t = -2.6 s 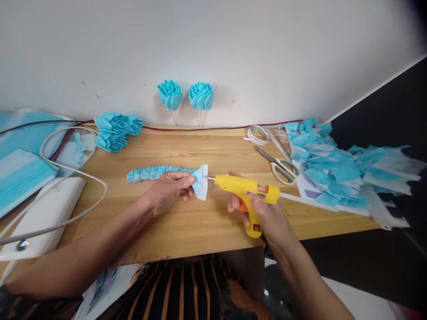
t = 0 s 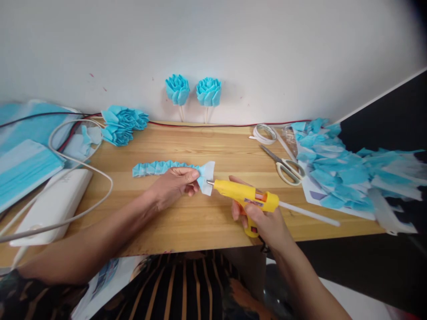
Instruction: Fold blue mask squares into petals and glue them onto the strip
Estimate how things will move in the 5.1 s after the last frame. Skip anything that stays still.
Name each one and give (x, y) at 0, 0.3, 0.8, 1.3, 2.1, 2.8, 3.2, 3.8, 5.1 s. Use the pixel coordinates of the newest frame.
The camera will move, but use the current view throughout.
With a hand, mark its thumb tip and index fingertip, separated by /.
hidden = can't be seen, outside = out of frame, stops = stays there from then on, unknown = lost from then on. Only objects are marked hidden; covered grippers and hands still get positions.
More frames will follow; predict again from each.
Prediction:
folded blue mask petal: (207, 177) (202, 170) (203, 169) (203, 168) (202, 171) (200, 169) (200, 169) (200, 168) (198, 164)
yellow hot glue gun: (248, 198) (246, 207) (257, 176) stops
left hand: (204, 173)/(198, 185) (198, 166)/(194, 178) (200, 167)/(195, 177) (201, 167)/(195, 179) (199, 169)/(193, 180) (199, 166)/(195, 177) (199, 167)/(195, 177) (199, 166)/(193, 176) (197, 163)/(192, 174)
right hand: (240, 201)/(227, 179) (235, 213)/(235, 180) (249, 177)/(251, 147) (202, 176)/(204, 143) (201, 166)/(197, 146) (204, 168)/(207, 138) (200, 173)/(200, 144) (204, 167)/(204, 140) (201, 168)/(204, 167)

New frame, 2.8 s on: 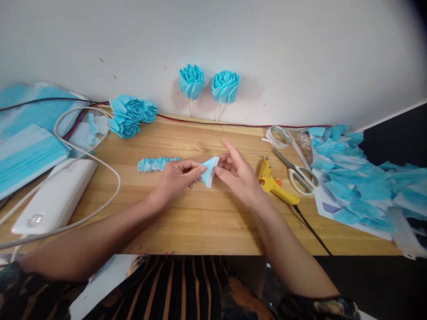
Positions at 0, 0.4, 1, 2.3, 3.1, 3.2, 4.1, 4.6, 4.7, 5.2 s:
folded blue mask petal: (209, 171) (210, 170) (209, 170) (207, 165) (205, 166) (205, 166) (215, 176) (218, 180) (218, 180) (211, 168)
yellow hot glue gun: (270, 182) (270, 182) (270, 182) (270, 182) (270, 182) (270, 182) (285, 192) (268, 193) (268, 193) (260, 189)
left hand: (208, 167)/(203, 178) (209, 168)/(203, 178) (209, 168)/(202, 177) (207, 165)/(201, 175) (205, 166)/(199, 174) (206, 166)/(199, 175) (214, 179)/(205, 185) (215, 184)/(207, 190) (215, 183)/(206, 191) (211, 172)/(204, 179)
right hand: (214, 170)/(219, 138) (209, 175)/(210, 144) (214, 169)/(216, 140) (211, 170)/(214, 169) (242, 158)/(244, 149) (269, 162)/(271, 150) (280, 194)/(264, 176) (263, 195)/(247, 177) (261, 195)/(246, 176) (262, 196)/(258, 169)

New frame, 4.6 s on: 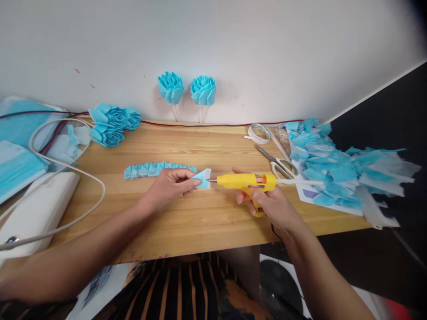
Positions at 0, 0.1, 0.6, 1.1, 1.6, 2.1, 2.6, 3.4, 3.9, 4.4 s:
folded blue mask petal: (204, 179) (204, 179) (196, 168) (200, 174) (201, 174) (199, 177) (198, 179) (197, 170) stops
yellow hot glue gun: (250, 185) (249, 185) (243, 183) (241, 179) (241, 179) (241, 179) (241, 179) (246, 175) (261, 170) (246, 186)
left hand: (202, 182)/(194, 189) (201, 182)/(194, 190) (196, 171)/(190, 179) (200, 176)/(192, 185) (199, 178)/(192, 186) (200, 178)/(192, 187) (200, 177)/(193, 185) (197, 172)/(190, 181) stops
right hand: (245, 188)/(231, 173) (244, 188)/(230, 172) (247, 189)/(240, 165) (223, 182)/(218, 153) (213, 173)/(206, 146) (206, 171)/(195, 147) (210, 175)/(191, 164) (253, 183)/(248, 157) (258, 179)/(254, 158) (238, 188)/(234, 164)

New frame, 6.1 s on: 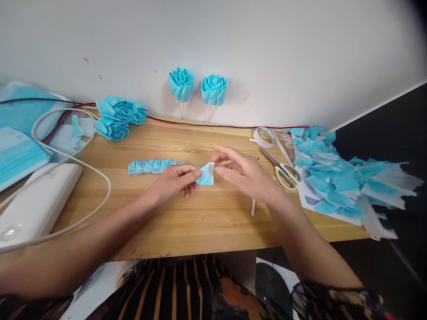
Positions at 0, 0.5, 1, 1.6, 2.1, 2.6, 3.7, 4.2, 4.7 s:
folded blue mask petal: (207, 174) (204, 172) (201, 173) (203, 173) (202, 175) (200, 173) (198, 169) (201, 173) (204, 171)
left hand: (206, 173)/(198, 186) (206, 178)/(198, 184) (202, 172)/(194, 182) (203, 176)/(195, 184) (203, 176)/(194, 185) (201, 171)/(194, 182) (199, 168)/(194, 177) (201, 173)/(196, 181) (201, 165)/(199, 172)
right hand: (217, 171)/(210, 149) (207, 165)/(199, 148) (210, 167)/(203, 145) (206, 171)/(207, 141) (209, 170)/(200, 150) (211, 171)/(201, 150) (214, 161)/(209, 142) (206, 175)/(199, 152) (206, 173)/(201, 150)

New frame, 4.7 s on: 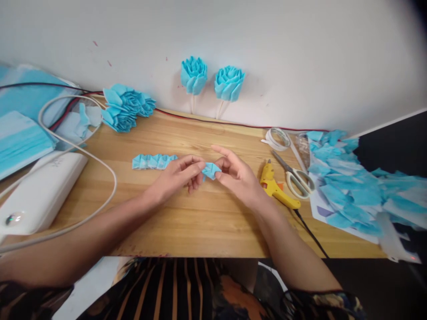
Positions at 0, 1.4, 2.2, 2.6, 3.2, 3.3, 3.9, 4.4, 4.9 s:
folded blue mask petal: (211, 171) (210, 171) (209, 178) (209, 178) (209, 178) (208, 177) (192, 213) (182, 217) (181, 216)
yellow hot glue gun: (271, 184) (271, 184) (271, 184) (271, 184) (310, 188) (317, 190) (260, 190) (239, 182) (238, 180)
left hand: (209, 165)/(205, 172) (210, 178)/(198, 184) (198, 156)/(198, 156) (199, 159)/(193, 176) (211, 163)/(205, 166) (213, 163)/(206, 166) (203, 200)/(192, 205) (191, 206)/(183, 212) (191, 207)/(183, 211)
right hand: (213, 174)/(210, 148) (215, 167)/(214, 145) (220, 166)/(213, 148) (298, 186)/(289, 166) (299, 190)/(298, 169) (313, 189)/(301, 177) (254, 188)/(243, 191) (234, 184)/(233, 198) (231, 182)/(234, 195)

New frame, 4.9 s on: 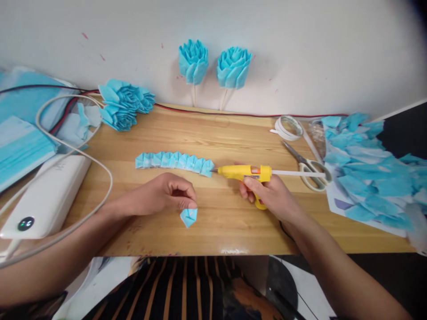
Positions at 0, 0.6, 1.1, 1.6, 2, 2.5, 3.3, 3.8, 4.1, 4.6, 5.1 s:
folded blue mask petal: (189, 216) (188, 216) (189, 215) (208, 191) (223, 160) (217, 165) stops
yellow hot glue gun: (248, 175) (248, 171) (242, 176) (273, 170) stops
left hand: (198, 206)/(191, 211) (198, 206)/(190, 212) (198, 205)/(190, 210) (213, 178)/(205, 187) (205, 159)/(206, 165) (207, 188)/(209, 185) (203, 183)/(207, 175) (205, 181)/(206, 178) (205, 181)/(207, 176) (205, 181)/(207, 175) (203, 179)/(211, 175)
right hand: (240, 178)/(243, 191) (241, 176)/(243, 189) (248, 182)/(239, 158) (245, 185)/(237, 175) (229, 160)/(231, 152) (223, 159)/(221, 150) (222, 161)/(217, 145) (223, 164)/(210, 153) (229, 157)/(218, 138) (231, 159)/(220, 136) (228, 164)/(213, 145)

